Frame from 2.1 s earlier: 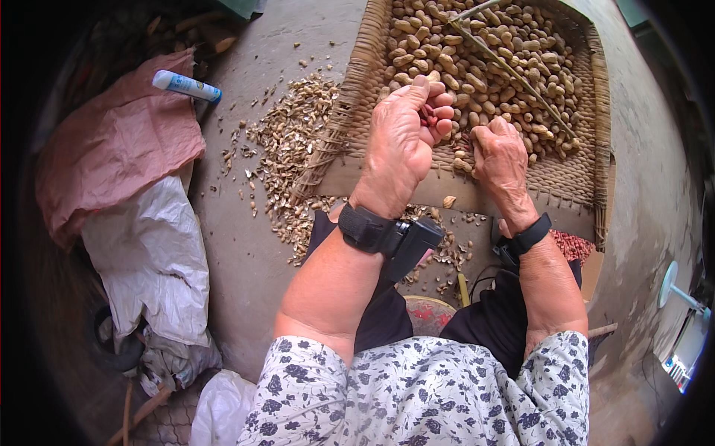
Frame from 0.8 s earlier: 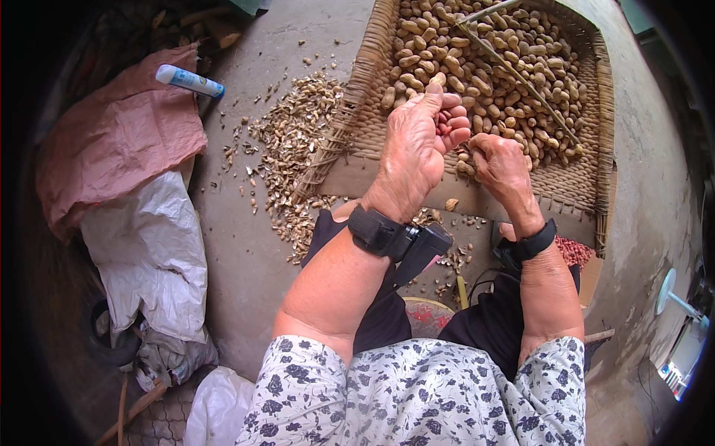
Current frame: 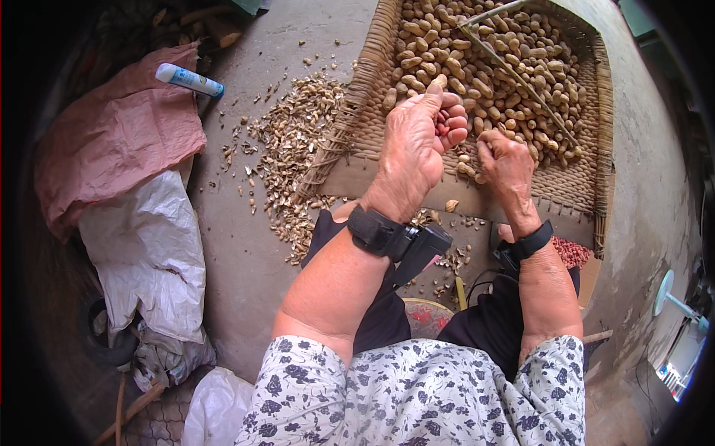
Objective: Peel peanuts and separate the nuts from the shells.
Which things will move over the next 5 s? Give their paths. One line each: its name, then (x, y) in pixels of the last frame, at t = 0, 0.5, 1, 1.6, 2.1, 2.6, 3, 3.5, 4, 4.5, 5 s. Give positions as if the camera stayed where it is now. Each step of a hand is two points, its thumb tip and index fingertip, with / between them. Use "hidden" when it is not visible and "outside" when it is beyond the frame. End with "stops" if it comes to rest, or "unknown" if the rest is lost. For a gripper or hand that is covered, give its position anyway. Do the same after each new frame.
handful of red peanut kernels: (441, 123) (443, 122) (437, 119) (436, 120) (444, 122) (435, 118) (452, 134) (438, 122) (456, 133) (448, 125) (448, 118)
left hand: (434, 84)/(451, 99) (434, 85)/(453, 100) (431, 83)/(448, 96) (430, 85)/(446, 96) (435, 84)/(456, 100) (427, 83)/(444, 95) (445, 95)/(461, 111) (431, 84)/(449, 100) (453, 95)/(469, 112) (447, 86)/(462, 100) (455, 77)/(462, 89)
right hand: (480, 144)/(482, 144) (470, 147)/(473, 141) (475, 154)/(476, 151) (482, 131)/(481, 129) (464, 164)/(462, 153) (466, 154)/(463, 154) (484, 122)/(482, 113) (471, 150)/(471, 152) (512, 113)/(506, 114) (518, 157)/(518, 153) (475, 151)/(476, 149)

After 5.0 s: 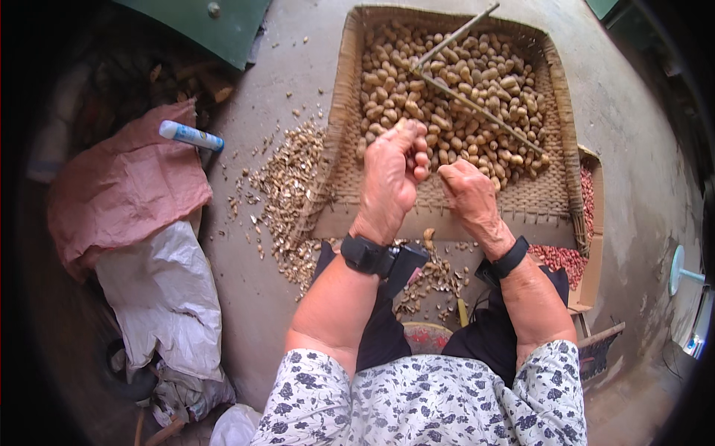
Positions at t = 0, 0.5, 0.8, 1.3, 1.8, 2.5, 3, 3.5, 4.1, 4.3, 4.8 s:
small tan peanut pod: hidden (476, 136) (488, 136) (468, 137) (468, 127) (470, 128) (465, 128) (459, 128) (468, 131) (462, 128) (452, 132)
left hand: (411, 122)/(420, 131) (470, 129)/(471, 136) (480, 134)/(482, 141) (464, 137)/(465, 130) (465, 133)/(465, 123) (462, 130)/(465, 126) (463, 134)/(465, 131) (456, 131)/(460, 128) (453, 122)/(464, 128) (451, 124)/(462, 131) (442, 123)/(454, 133)
right hand: (446, 182)/(447, 180) (479, 148)/(480, 131) (491, 144)/(493, 123) (474, 144)/(476, 130) (481, 129)/(473, 122) (469, 132)/(463, 121) (463, 139)/(459, 126) (458, 137)/(457, 120) (475, 129)/(473, 130) (471, 128)/(458, 122) (459, 140)/(459, 128)

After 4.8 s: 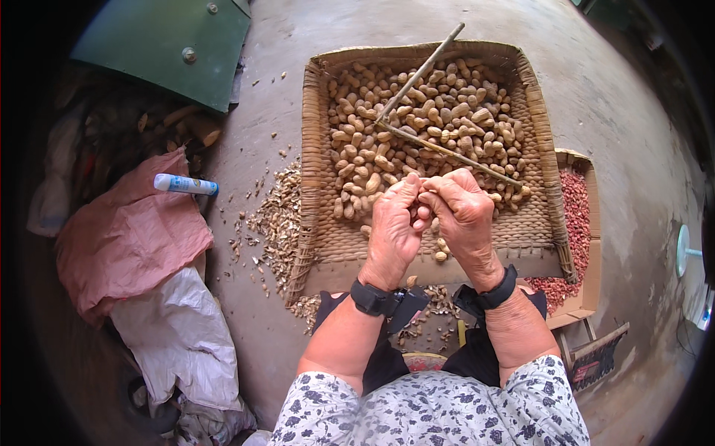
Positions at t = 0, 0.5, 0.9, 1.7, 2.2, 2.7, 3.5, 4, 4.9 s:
left hand: (412, 174)/(425, 183) (367, 160)/(383, 164) (381, 158)/(408, 164) (576, 173)/(573, 186) (352, 169)/(371, 169) (385, 180)/(393, 180) (428, 189)/(432, 189) (428, 181)/(433, 180) (435, 190)/(433, 191)
right hand: (430, 193)/(427, 182) (424, 220)/(426, 212) (390, 304)/(394, 300) (421, 328)/(408, 291) (461, 214)/(464, 214) (446, 197)/(445, 190) (439, 195)/(437, 188) (440, 183)/(435, 181) (441, 189)/(435, 191)

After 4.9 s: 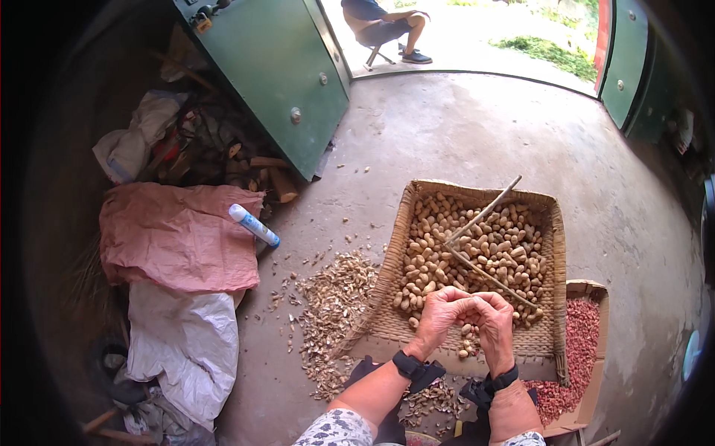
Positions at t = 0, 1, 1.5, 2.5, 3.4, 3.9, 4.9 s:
left hand: (472, 297)/(470, 298) (469, 295)/(471, 301) (463, 288)/(469, 293) (402, 265)/(406, 262) (441, 278)/(444, 272) (447, 280)/(451, 273) (464, 291)/(468, 288)
right hand: (477, 297)/(472, 298) (478, 299)/(471, 294) (474, 295)/(470, 290) (458, 295)/(457, 288) (448, 284)/(452, 274) (452, 287)/(455, 279) (461, 292)/(463, 281)

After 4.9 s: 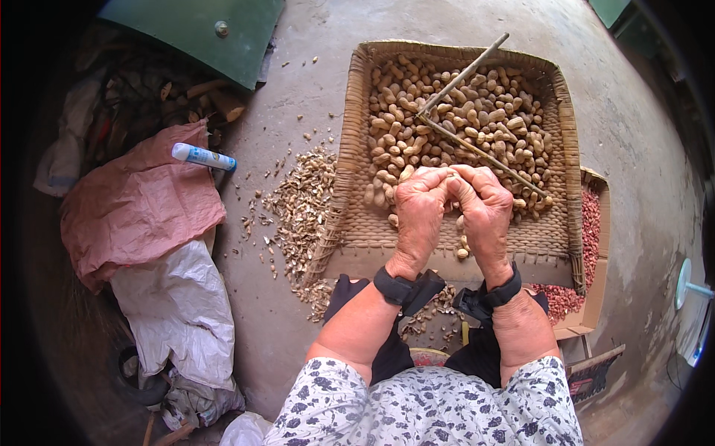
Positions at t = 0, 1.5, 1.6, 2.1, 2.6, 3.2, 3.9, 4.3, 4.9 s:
long tan peanut pod: (452, 175) (445, 167) (444, 170) (442, 173) (444, 170) (473, 183) hidden hidden hidden
small pale peanut pod: hidden (461, 253) (461, 253) (461, 253) (461, 253) (461, 253) (463, 248) (469, 234) (480, 211)
left hand: (456, 180)/(460, 175) (434, 167)/(444, 161) (435, 169)/(444, 160) (434, 170)/(439, 163) (439, 168)/(444, 161) (425, 170)/(432, 159) (396, 163)/(400, 156) (439, 188)/(444, 180) (481, 220)/(488, 210)
right hand: (452, 181)/(453, 167) (459, 173)/(451, 165) (456, 176)/(452, 170) (444, 186)/(447, 173) (444, 181)/(448, 159) (472, 191)/(473, 174) (465, 258)/(462, 251) (472, 241)/(470, 229) (488, 216)/(482, 206)

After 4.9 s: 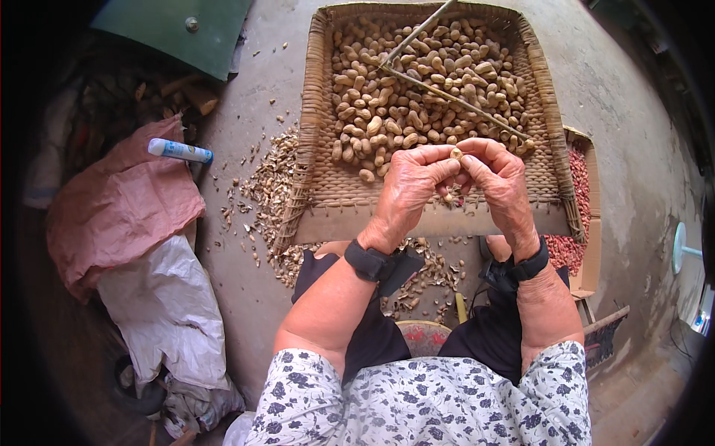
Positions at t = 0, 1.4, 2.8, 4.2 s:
small pale peanut pod: (456, 154) (441, 150) hidden hidden
left hand: (458, 160)/(464, 152) (445, 150)/(452, 146) (376, 121)/(388, 123) (390, 131)/(399, 135)
right hand: (465, 156)/(457, 148) (444, 164)/(442, 143) (437, 223)/(439, 211) (455, 154)/(458, 151)

